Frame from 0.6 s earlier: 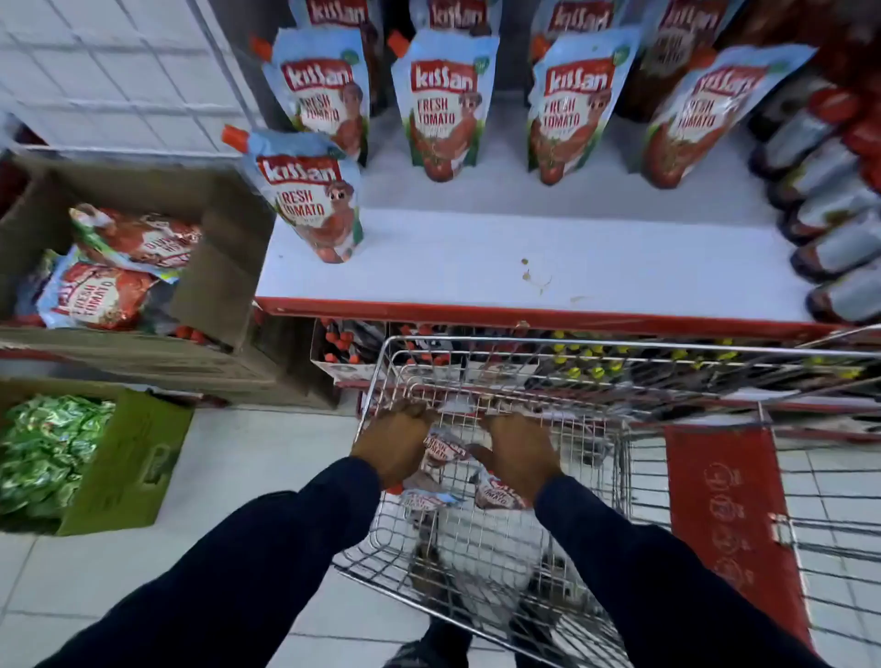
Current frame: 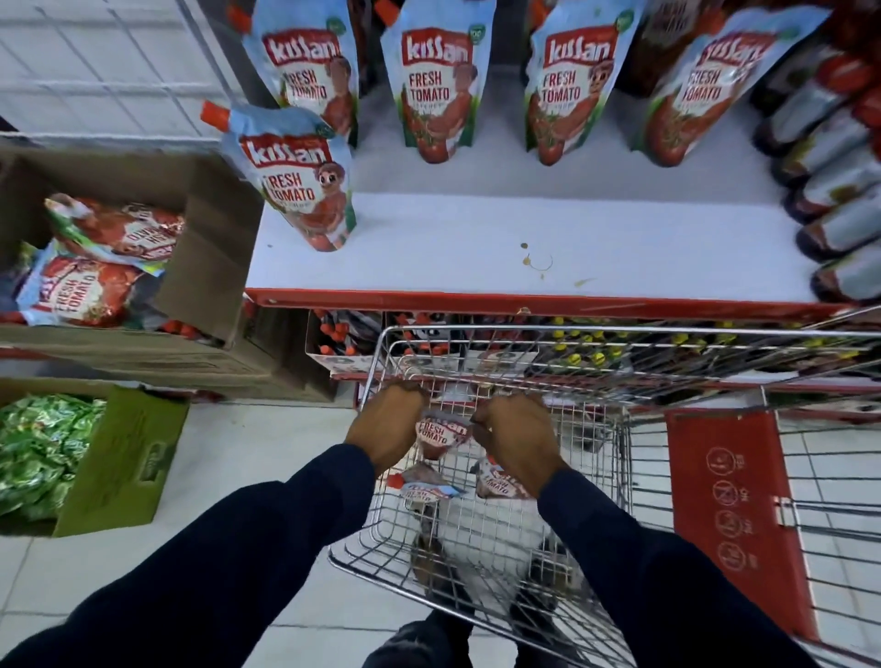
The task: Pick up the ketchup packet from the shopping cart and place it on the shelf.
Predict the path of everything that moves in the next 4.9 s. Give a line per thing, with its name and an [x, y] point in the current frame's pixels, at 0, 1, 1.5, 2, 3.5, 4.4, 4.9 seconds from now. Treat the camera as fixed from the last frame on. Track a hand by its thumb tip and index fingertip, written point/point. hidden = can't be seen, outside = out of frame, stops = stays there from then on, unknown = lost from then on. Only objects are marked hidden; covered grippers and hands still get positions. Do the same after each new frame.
blue Kissan ketchup pouch: [442, 435] [439, 194] [432, 196] [433, 184] stops
blue Kissan ketchup pouch: [498, 481] hidden hidden hidden [528, 476] [620, 214] [600, 197]
left hand: [394, 420]/[422, 412] [382, 141]/[397, 119] [379, 144]/[405, 122] [417, 157]/[422, 84] [490, 465]/[509, 451] [589, 158]/[602, 138] [557, 156]/[580, 130]
right hand: [474, 426]/[480, 433] [505, 112]/[509, 117] [488, 120]/[488, 123] [493, 167]/[519, 86] [576, 481]/[573, 477] [744, 143]/[734, 148] [696, 133]/[689, 139]

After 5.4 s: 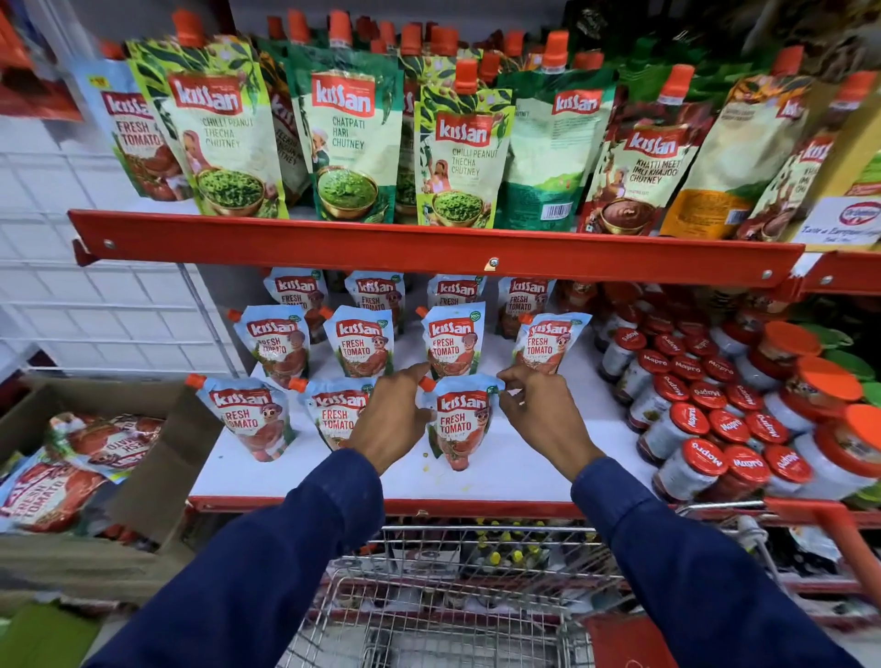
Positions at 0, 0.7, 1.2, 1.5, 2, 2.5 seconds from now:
blue Kissan ketchup pouch: hidden hidden outside outside [431, 629] [578, 453]
left hand: [433, 413]/[433, 371] outside/[320, 620] outside outside [389, 615]/[406, 598] [546, 424]/[555, 409]
right hand: [502, 393]/[499, 379] [404, 654]/[412, 578] outside outside [475, 596]/[474, 591] [624, 417]/[625, 415]

